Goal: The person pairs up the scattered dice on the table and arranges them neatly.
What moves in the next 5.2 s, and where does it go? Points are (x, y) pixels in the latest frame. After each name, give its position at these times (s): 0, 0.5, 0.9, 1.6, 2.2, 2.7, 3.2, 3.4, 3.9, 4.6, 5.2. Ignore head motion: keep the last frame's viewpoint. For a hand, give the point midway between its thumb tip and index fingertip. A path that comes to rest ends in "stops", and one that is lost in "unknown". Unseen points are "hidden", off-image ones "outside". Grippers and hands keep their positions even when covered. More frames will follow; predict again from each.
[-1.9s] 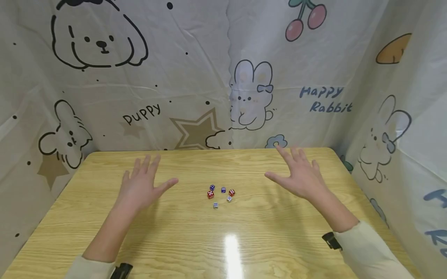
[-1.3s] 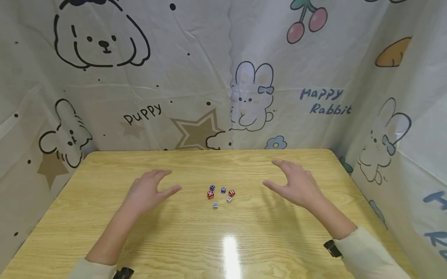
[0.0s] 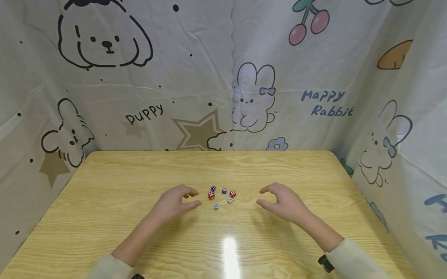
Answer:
white die: (216, 206) (216, 206) (216, 206) (216, 205) (216, 208) (217, 215) (222, 221) (223, 222) stops
left hand: (200, 197) (210, 203) (214, 203) (217, 205) (217, 208) (217, 213) (222, 219) (223, 221) stops
right hand: (257, 195) (251, 201) (246, 205) (241, 207) (238, 211) (235, 213) (230, 215) (229, 216) (227, 219) (225, 223) (225, 223)

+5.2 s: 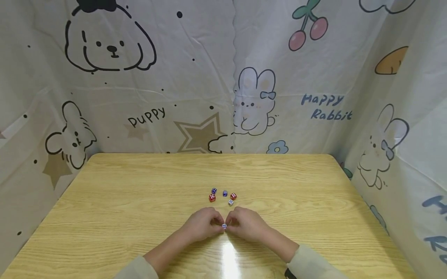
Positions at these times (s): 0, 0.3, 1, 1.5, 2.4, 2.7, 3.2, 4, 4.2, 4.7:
white die: (230, 202) (230, 202) (230, 202) (230, 203) (231, 204) (231, 206) (232, 208) (235, 215) (234, 217) (232, 221)
right hand: (226, 224) (229, 221) (232, 204) (231, 201) (230, 202) (231, 204) (232, 207) (234, 214) (234, 216) (232, 220)

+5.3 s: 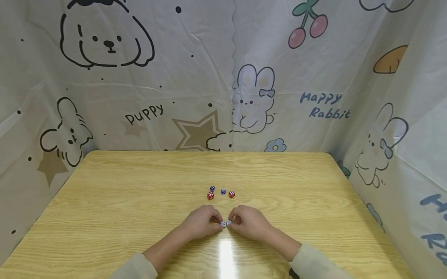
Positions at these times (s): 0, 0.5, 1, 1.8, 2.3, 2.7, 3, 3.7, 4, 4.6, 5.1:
red die: (210, 195) (210, 195) (210, 195) (210, 195) (210, 195) (210, 195) (210, 195) (210, 194) (210, 195) (211, 199) (214, 204)
left hand: (222, 224) (222, 224) (222, 224) (222, 220) (214, 208) (209, 198) (209, 196) (211, 194) (211, 195) (211, 199) (215, 204)

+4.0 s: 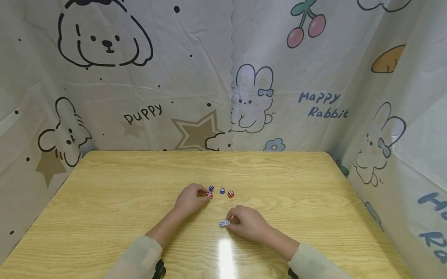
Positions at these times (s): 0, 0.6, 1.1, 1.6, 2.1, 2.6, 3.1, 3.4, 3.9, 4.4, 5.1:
red die: (210, 195) (210, 199) (213, 203) (215, 207) (216, 210) stops
left hand: (210, 194) (210, 198) (214, 203) (216, 207) (216, 209) stops
right hand: (227, 222) (227, 222) (227, 222) (227, 222) (227, 222) (227, 222) (226, 220) (230, 213) (235, 201) (234, 194) (230, 192)

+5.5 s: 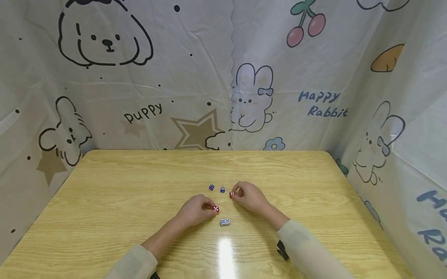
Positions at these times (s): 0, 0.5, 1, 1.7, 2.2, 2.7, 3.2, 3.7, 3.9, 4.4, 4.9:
red die: (232, 195) (230, 198) (228, 201) (225, 205) (224, 206) stops
left hand: (216, 210) (216, 209) (216, 209) (216, 209) (216, 209) (216, 210) (216, 210) (216, 209) (216, 210) (217, 209) (214, 199)
right hand: (232, 193) (230, 197) (229, 200) (225, 204) (224, 205) stops

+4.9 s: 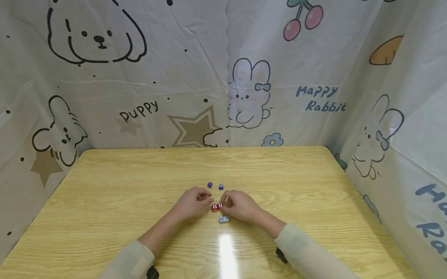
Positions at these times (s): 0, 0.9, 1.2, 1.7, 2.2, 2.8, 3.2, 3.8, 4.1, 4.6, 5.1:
left hand: (212, 196) (208, 183) (209, 183) (210, 182) (210, 184) (209, 184) (209, 186) (208, 188) stops

